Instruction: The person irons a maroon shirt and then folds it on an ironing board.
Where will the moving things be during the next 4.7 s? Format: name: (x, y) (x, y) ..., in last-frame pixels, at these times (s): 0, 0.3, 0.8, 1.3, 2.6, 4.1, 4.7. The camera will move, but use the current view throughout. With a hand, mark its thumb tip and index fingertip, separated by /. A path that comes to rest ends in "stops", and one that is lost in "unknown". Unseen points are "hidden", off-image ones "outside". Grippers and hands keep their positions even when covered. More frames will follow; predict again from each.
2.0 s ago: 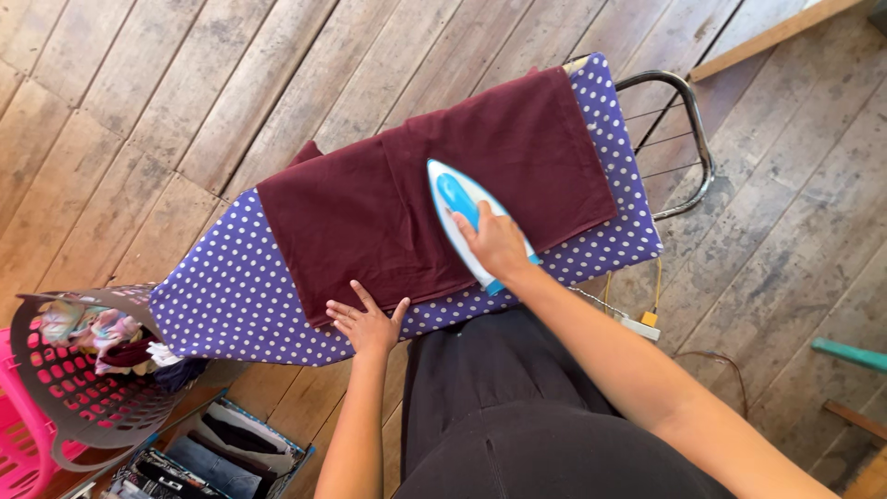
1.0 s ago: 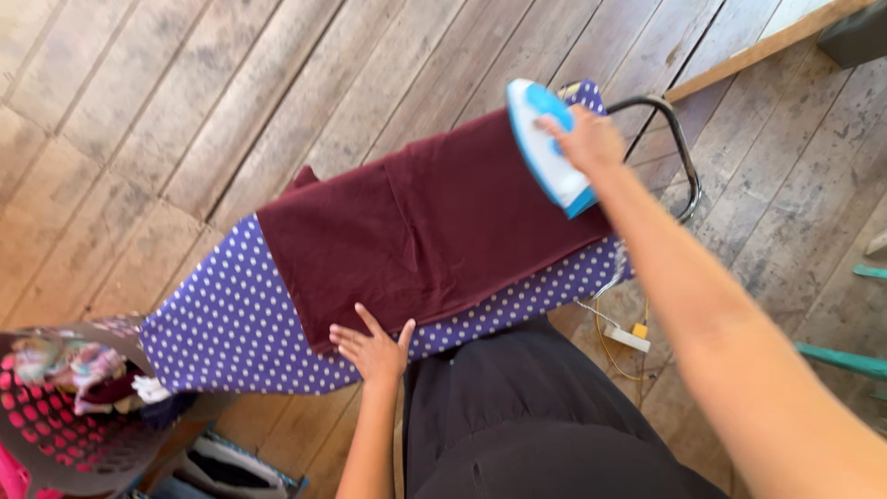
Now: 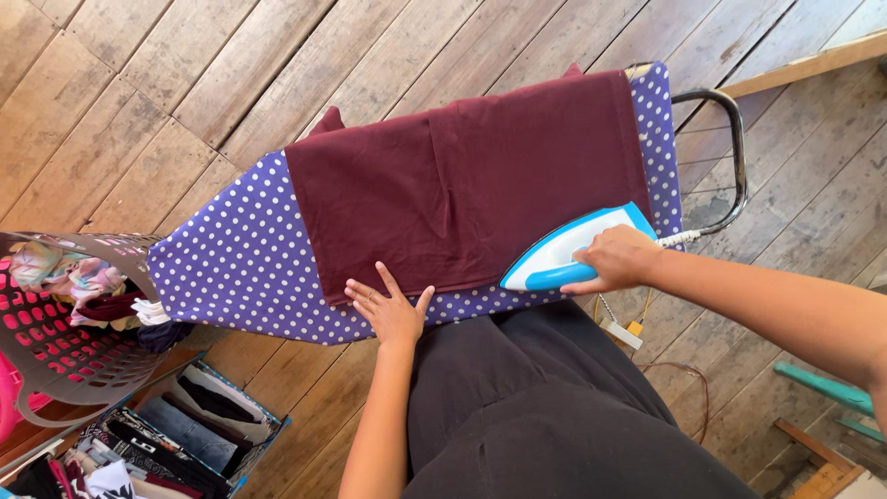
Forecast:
blue and white iron: (578, 252) (580, 253) (581, 258) (465, 249) (418, 273) (435, 277) (376, 216)
left hand: (431, 287)/(375, 264) (431, 288)/(374, 264) (429, 289)/(372, 266) (362, 291)/(340, 279) (481, 319)/(475, 282) (396, 312)/(377, 287) (358, 262)/(322, 261)
right hand: (568, 293)/(598, 267) (570, 295)/(598, 267) (567, 297)/(592, 271) (432, 247)/(456, 233) (413, 303)/(433, 292) (419, 308)/(421, 283) (354, 201)/(371, 207)

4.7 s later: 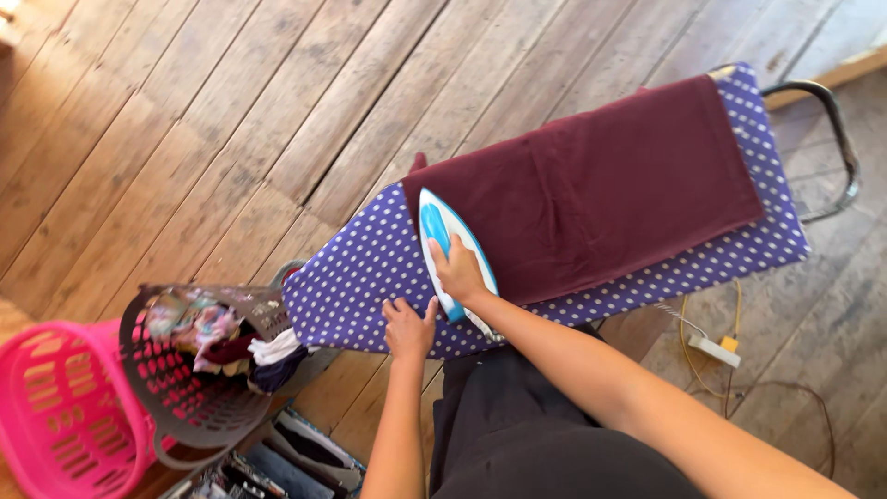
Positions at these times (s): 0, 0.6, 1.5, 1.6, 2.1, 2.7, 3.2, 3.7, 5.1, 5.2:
blue and white iron: (452, 254) (534, 249) (464, 252) (462, 243) (461, 266) (497, 297) (550, 264) (603, 259) (672, 251) (661, 260)
left hand: (435, 299)/(402, 302) (435, 316)/(394, 306) (429, 326)/(389, 317) (428, 327)/(389, 317) (395, 348)/(392, 313) (393, 347)/(391, 313) (445, 293)/(422, 276) (502, 296)/(474, 262) (504, 302)/(471, 268) (505, 303)/(472, 268)
right hand: (433, 242)/(445, 247) (516, 229)/(524, 245) (435, 240)/(447, 240) (429, 240)/(446, 234) (442, 257)/(446, 266) (472, 293)/(489, 283) (539, 254)/(556, 259) (602, 243)/(616, 251) (664, 273)/(670, 255) (658, 290)/(669, 268)

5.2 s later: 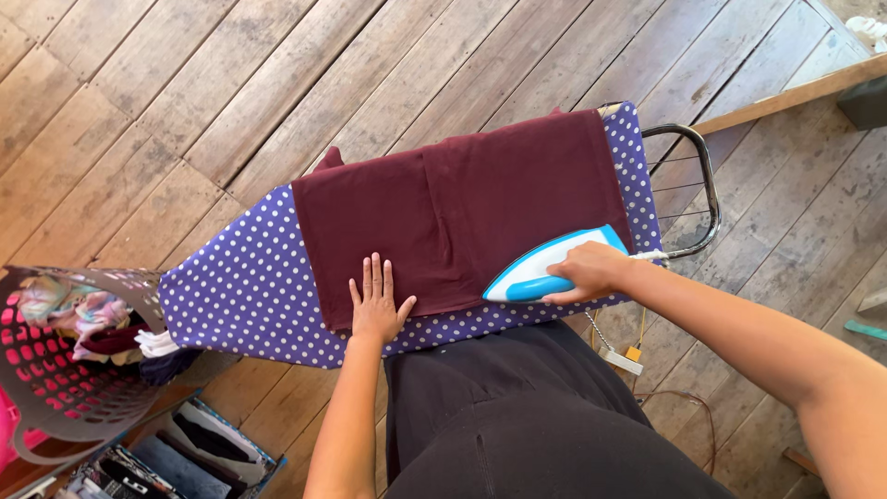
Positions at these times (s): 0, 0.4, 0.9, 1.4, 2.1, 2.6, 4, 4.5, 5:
blue and white iron: (557, 269) (540, 274) (492, 282) (564, 240) (582, 169) (558, 279) (736, 182) stops
maroon shirt: (457, 219) (457, 219) (457, 219) (457, 219) (457, 219) (457, 219) (486, 210) (505, 193) (609, 220)
left hand: (415, 298)/(385, 261) (421, 313)/(388, 259) (408, 311)/(351, 275) (406, 314)/(357, 271) (405, 321)/(353, 274) (400, 316)/(352, 280) (481, 287)/(479, 260) (384, 271)/(384, 263) (363, 146)/(385, 137)
right hand: (549, 299)/(565, 277) (531, 302)/(540, 285) (471, 297)/(490, 279) (552, 238)/(570, 224) (575, 144)/(604, 155) (546, 313)/(565, 292) (491, 287)/(485, 286) (515, 250)/(512, 248) (667, 193)/(666, 158)

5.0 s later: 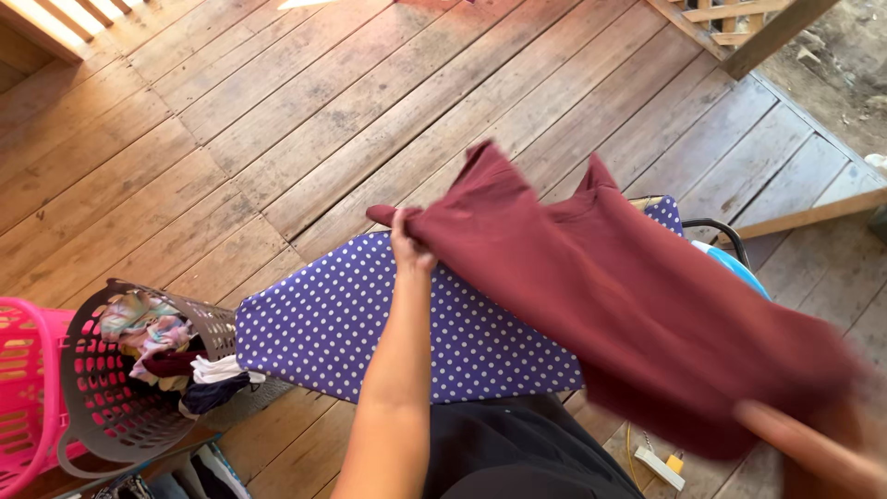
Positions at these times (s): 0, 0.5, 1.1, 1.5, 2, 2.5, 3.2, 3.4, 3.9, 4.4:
maroon shirt: (610, 298) (442, 139) (489, 306) (480, 294) (476, 282) (470, 280) (486, 283) stops
left hand: (395, 208)/(416, 204) (95, 156)/(106, 118) outside (308, 314)/(295, 334) (303, 340)/(307, 357) (284, 301)/(253, 303) (390, 250)/(379, 230) (436, 266)/(428, 235) (432, 272)/(419, 237) (434, 315)/(416, 285)
right hand: (656, 272)/(657, 243) (801, 130)/(760, 120) (621, 297)/(625, 305) (631, 280)/(638, 291) (642, 269)/(650, 277) (637, 235)/(645, 254) (517, 229)/(522, 214) (493, 289)/(499, 254) (499, 366)/(503, 338) (659, 386)/(674, 386)

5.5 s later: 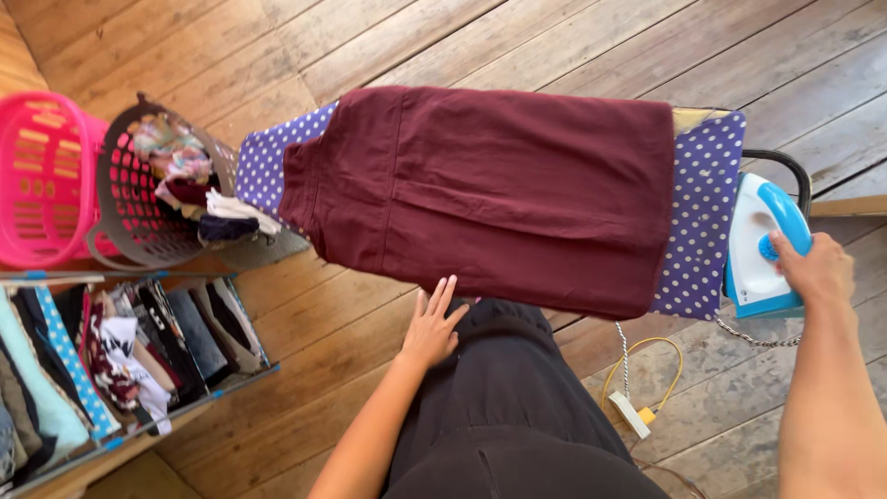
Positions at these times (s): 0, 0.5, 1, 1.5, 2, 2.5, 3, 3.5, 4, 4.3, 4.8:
blue and white iron: (766, 247) (576, 288) (371, 238) (332, 200) (316, 171) (343, 97) (446, 176) (441, 202) (606, 231) (524, 233) (660, 272)
left hand: (452, 329)/(462, 298) (348, 266)/(338, 249) (310, 232)/(297, 230) (312, 221)/(309, 222) (318, 225)/(313, 225) (310, 223)/(303, 221) (313, 220)/(304, 217) (323, 209)/(309, 184) (373, 214)/(360, 161) (371, 221)/(362, 174) (352, 235)/(317, 213)
right hand: (780, 236)/(815, 247) (582, 293)/(611, 279) (375, 252)/(402, 239) (323, 215)/(355, 205) (308, 179)/(330, 182) (323, 81)/(349, 90) (454, 182)/(474, 195) (444, 207)/(473, 205) (605, 237)/(630, 240) (496, 245)/(528, 248) (658, 281)/(691, 290)

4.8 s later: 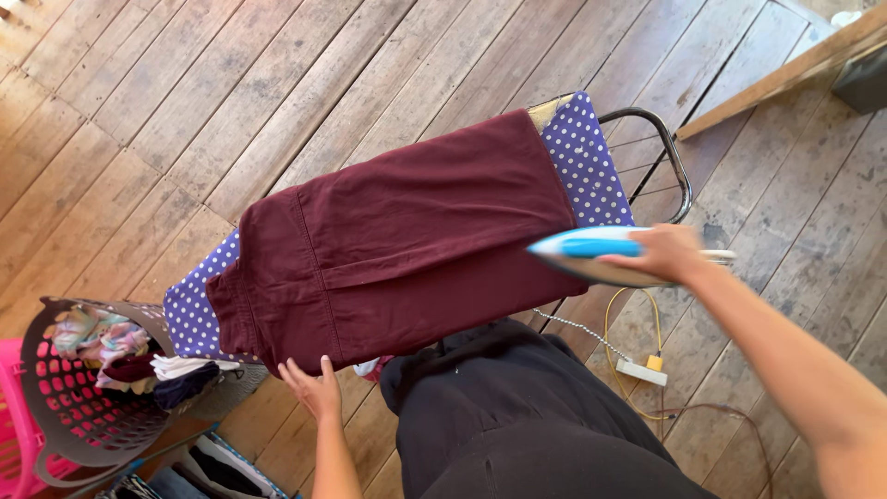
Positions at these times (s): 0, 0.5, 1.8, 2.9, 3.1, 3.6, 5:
blue and white iron: (603, 255) (654, 196) (642, 186) (642, 186) (642, 186) (642, 186) hidden
maroon shirt: (402, 247) (402, 247) (393, 263) (386, 257) (382, 260) (386, 241) (393, 208)
left hand: (327, 352)/(285, 350) (294, 379)/(276, 377) (253, 357)/(270, 351) (301, 415)/(295, 387) (303, 404)/(300, 387) (256, 339)/(243, 330) (278, 334)/(270, 334)
right hand: (605, 264)/(637, 255) (669, 168)/(676, 187) (584, 259)/(594, 247) (534, 191)/(540, 187) (527, 197)/(531, 195) (532, 209)/(542, 205) (341, 119)/(348, 103)

